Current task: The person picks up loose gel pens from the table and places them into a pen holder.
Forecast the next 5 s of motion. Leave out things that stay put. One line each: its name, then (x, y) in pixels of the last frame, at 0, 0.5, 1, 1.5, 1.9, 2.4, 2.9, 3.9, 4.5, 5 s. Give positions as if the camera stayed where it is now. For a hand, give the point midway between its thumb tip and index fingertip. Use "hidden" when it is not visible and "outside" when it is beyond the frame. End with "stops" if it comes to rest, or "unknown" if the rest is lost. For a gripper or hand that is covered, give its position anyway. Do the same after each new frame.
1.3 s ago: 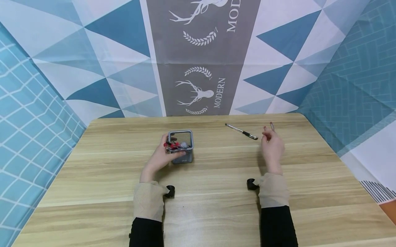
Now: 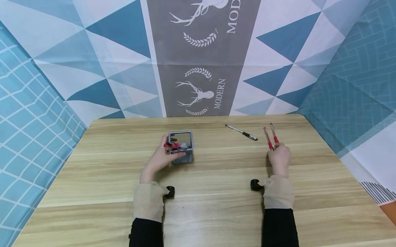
red gel pen: (269, 141) (269, 141) (269, 142) (271, 141) (274, 137) (276, 132) (273, 127) (260, 124) (252, 123) (238, 124)
right hand: (273, 150) (271, 156) (272, 156) (277, 151) (284, 141) (290, 133) (287, 125) (273, 117) (263, 116) (249, 116)

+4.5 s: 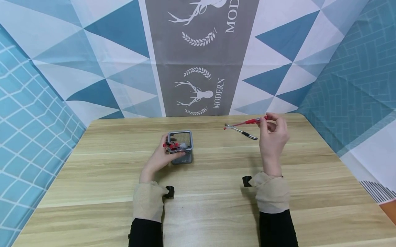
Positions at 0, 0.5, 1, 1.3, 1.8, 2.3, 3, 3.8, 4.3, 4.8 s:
red gel pen: (247, 122) (235, 123) (222, 125) (215, 127) (205, 131) (198, 137) (190, 144) (186, 147) stops
right hand: (262, 115) (248, 116) (234, 119) (227, 121) (213, 125) (203, 131) (189, 141) (183, 146) (181, 147) (184, 144)

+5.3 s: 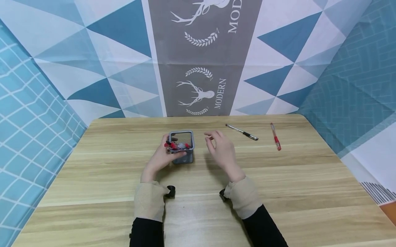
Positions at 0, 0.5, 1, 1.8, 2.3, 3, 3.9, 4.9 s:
black gel pen: (242, 132) (242, 132) (242, 132) (242, 132) (243, 131) (244, 132) (252, 125) (227, 125)
right hand: (202, 136) (226, 131) (245, 135) (250, 134) (250, 140) (250, 138) (258, 121) (235, 118)

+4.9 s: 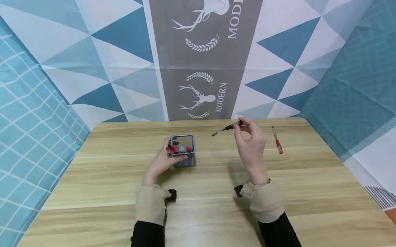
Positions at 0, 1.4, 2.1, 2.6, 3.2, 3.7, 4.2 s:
black gel pen: (227, 128) (191, 139) (189, 144) (186, 146) stops
right hand: (235, 122) (186, 138) (184, 142) (197, 142) (228, 135) (253, 136) (269, 141)

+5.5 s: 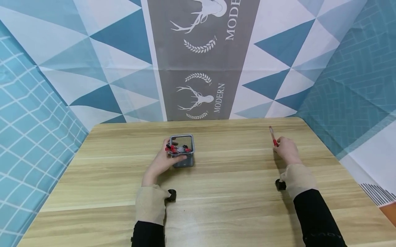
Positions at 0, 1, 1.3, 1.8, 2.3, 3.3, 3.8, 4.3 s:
red gel pen: (274, 139) (279, 135) (279, 134) (262, 125) (231, 130) (191, 141) (187, 148) (185, 149)
right hand: (275, 146) (286, 135) (286, 127) (267, 117) (238, 117) (193, 131) (185, 142) (183, 149)

